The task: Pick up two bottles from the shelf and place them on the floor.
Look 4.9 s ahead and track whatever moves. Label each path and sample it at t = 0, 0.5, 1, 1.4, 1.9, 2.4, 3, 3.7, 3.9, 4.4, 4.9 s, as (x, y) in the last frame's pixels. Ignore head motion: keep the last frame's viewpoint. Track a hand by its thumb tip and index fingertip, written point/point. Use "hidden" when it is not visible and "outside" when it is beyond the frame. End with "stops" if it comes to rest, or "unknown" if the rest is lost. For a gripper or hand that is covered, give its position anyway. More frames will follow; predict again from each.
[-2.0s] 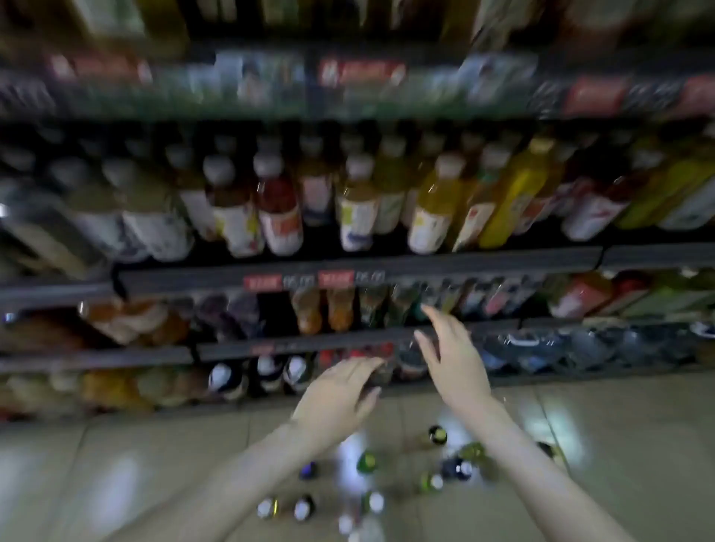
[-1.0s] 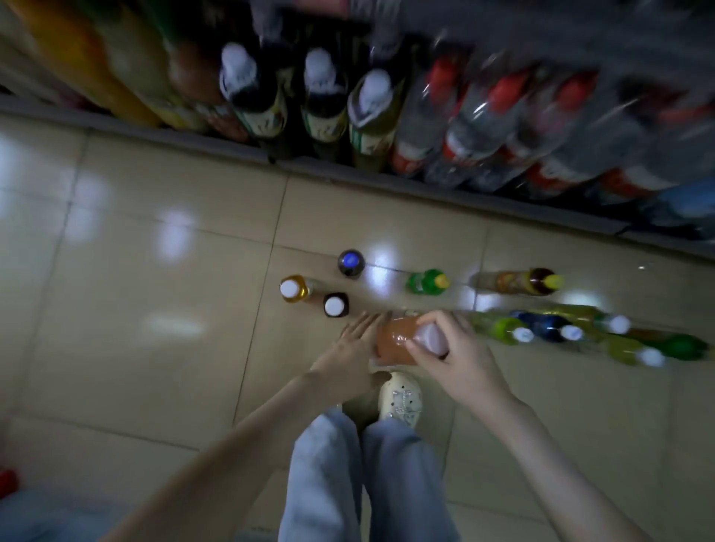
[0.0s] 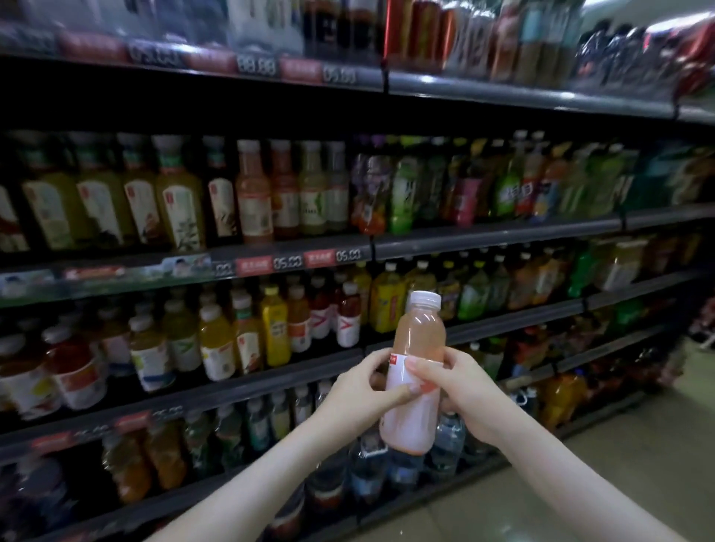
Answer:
peach drink bottle with white cap: (414, 374) (411, 330) (384, 322) (360, 326) (346, 339) (332, 336) (307, 341) (281, 343) (263, 343) (240, 341) (240, 338)
yellow bottle with yellow cap: (275, 326) (275, 326) (275, 326) (275, 326) (277, 341) (278, 314) (266, 312) stops
amber tea bottle with red ship label: (247, 334) (247, 334) (247, 334) (247, 334) (247, 334) (247, 334) (242, 318) (201, 342) (172, 361) (167, 377) (183, 374)
left hand: (423, 389)/(409, 353) (372, 338)/(369, 325) (316, 333)/(314, 309) (283, 339)/(278, 312) (292, 346)/(285, 328) (280, 330)/(283, 309) (251, 325)/(243, 296) (190, 332)/(167, 316) (160, 348)/(133, 332) (165, 359)/(141, 342) (186, 355)/(164, 337)
right hand: (403, 362)/(405, 354) (404, 320)/(413, 310) (372, 321)/(390, 303) (352, 331)/(364, 306) (331, 346)/(349, 322) (314, 339)/(337, 320) (288, 348)/(311, 326) (259, 355)/(286, 329) (242, 355)/(269, 331) (219, 352)/(243, 331) (224, 349)/(256, 325)

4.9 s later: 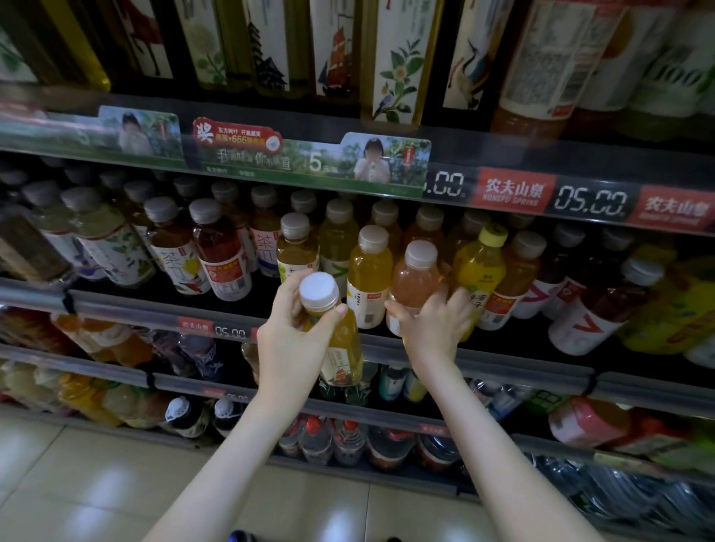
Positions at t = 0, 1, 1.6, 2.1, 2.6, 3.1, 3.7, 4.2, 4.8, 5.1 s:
yellow bottle with yellow cap: (478, 274) (524, 319) outside (655, 312) (648, 300) (636, 290) (664, 300) stops
amber tea bottle with red ship label: (333, 332) (386, 405) (522, 417) (662, 430) (631, 419) (557, 388) outside outside outside outside
left hand: (343, 310)/(319, 272) (405, 381)/(389, 343) unknown
right hand: (390, 299)/(442, 275) (502, 321)/(551, 300) outside (644, 308)/(693, 278) (654, 313)/(710, 262) (638, 327)/(679, 268) (682, 471)/outside outside outside (563, 2)/outside

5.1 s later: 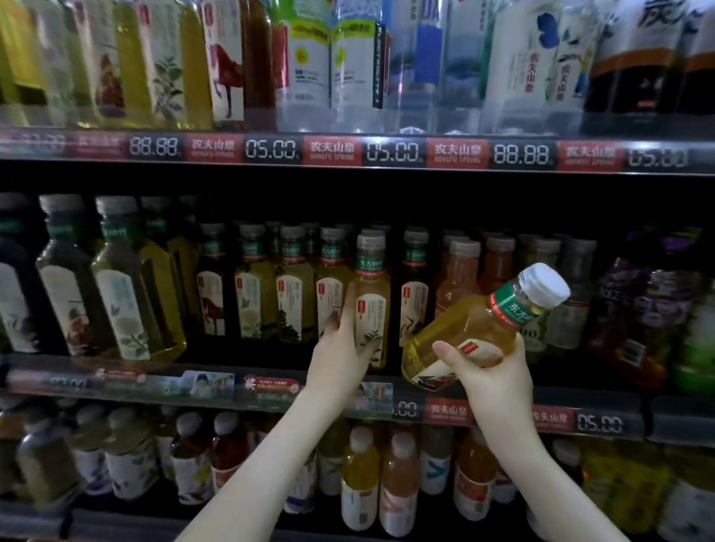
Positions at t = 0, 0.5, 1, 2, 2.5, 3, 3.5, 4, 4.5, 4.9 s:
amber tea bottle with red ship label: (478, 332) (465, 320) (320, 284) (324, 298) hidden hidden hidden hidden hidden hidden
left hand: (381, 337)/(352, 279) (385, 332)/(358, 276) (348, 328)/(285, 277) (343, 344)/(298, 297) outside outside outside outside outside outside
right hand: (435, 347)/(477, 318) (425, 340)/(465, 307) (348, 312)/(379, 273) (340, 333)/(379, 300) outside outside outside outside outside outside

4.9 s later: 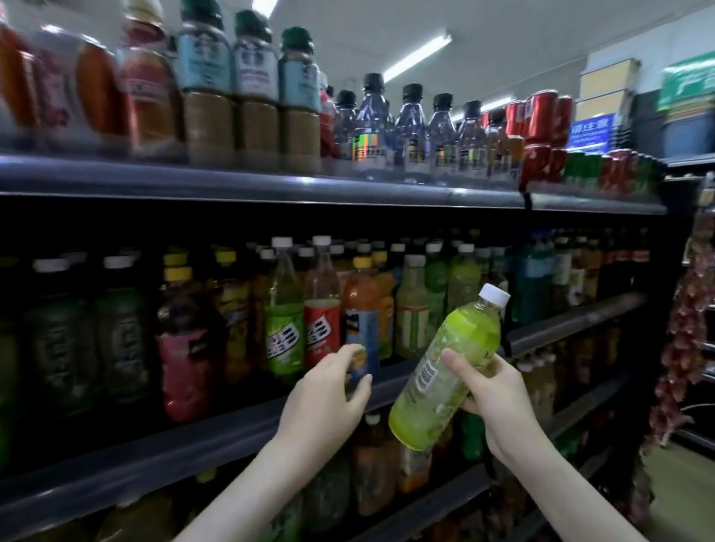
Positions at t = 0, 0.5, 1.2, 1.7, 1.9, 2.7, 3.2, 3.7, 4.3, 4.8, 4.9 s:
lime green drink bottle with white cap: (447, 369) (568, 320) (582, 299) (571, 295) (569, 297) (596, 290) (577, 280) (486, 289) (481, 297) stops
lime green drink bottle with white cap: (464, 279) (464, 279) (484, 290) (473, 297) (465, 298) (457, 296) stops
dark tea bottle with red horse label: (483, 294) (483, 294) (483, 294) (483, 294) (483, 294) (485, 288) (510, 290) (469, 289) (439, 465) outside outside
left hand: (378, 370)/(373, 337) (483, 330)/(474, 300) (498, 290)/(489, 249) (489, 290)/(466, 247) (482, 281)/(459, 237) (497, 288)/(497, 248) (521, 300)/(521, 264) (492, 295)/(465, 249) (466, 448)/(433, 387) outside outside
right hand: (447, 357)/(449, 348) (547, 318)/(540, 313) (557, 301)/(548, 296) (549, 293)/(540, 290) (546, 294)/(543, 290) (581, 291)/(572, 287) (559, 284)/(556, 277) (472, 290)/(475, 277) (465, 508)/(433, 417) outside outside

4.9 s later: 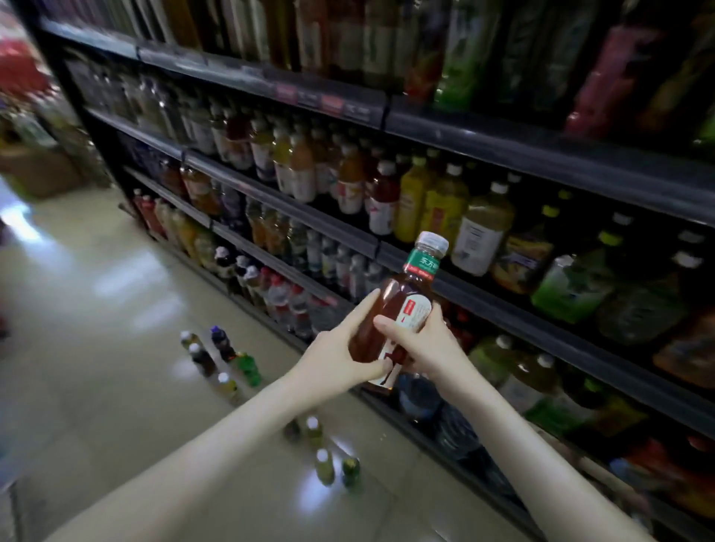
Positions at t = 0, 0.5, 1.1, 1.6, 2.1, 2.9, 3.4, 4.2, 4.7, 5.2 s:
dark tea bottle with red horse label: (398, 315) (262, 178) (225, 47) outside (204, 12) hidden hidden hidden hidden hidden
left hand: (393, 362)/(383, 284) (217, 179)/(226, 159) (195, 82)/(199, 53) (159, 32)/outside (178, 35)/outside (284, 55)/(285, 8) outside outside outside outside
right hand: (373, 324)/(397, 301) (231, 175)/(265, 171) (206, 56)/(236, 40) (170, 9)/outside (194, 21)/(224, 4) (295, 40)/(311, 1) outside unknown

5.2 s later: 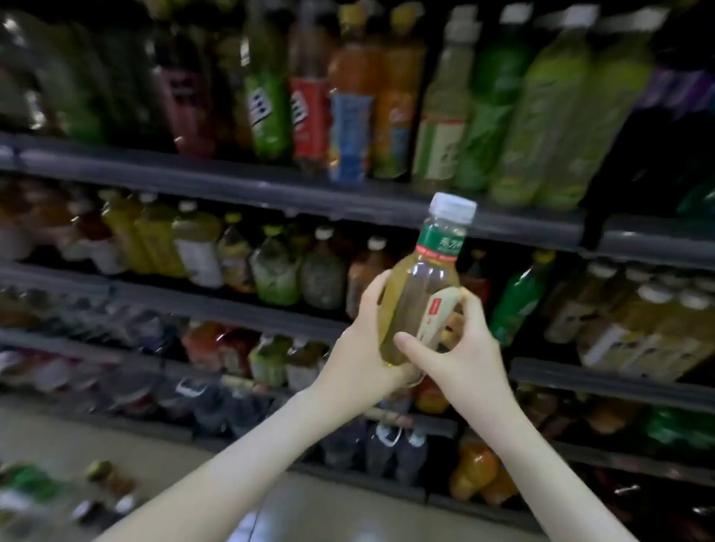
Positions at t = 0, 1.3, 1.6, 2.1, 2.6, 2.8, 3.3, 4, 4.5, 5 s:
yellow tea bottle with pagoda label: (425, 285) outside outside outside outside outside outside hidden hidden hidden
left hand: (438, 360)/(401, 267) outside outside outside outside outside outside outside outside outside
right hand: (394, 343)/(427, 292) outside outside outside outside outside outside outside outside/(8, 483) outside

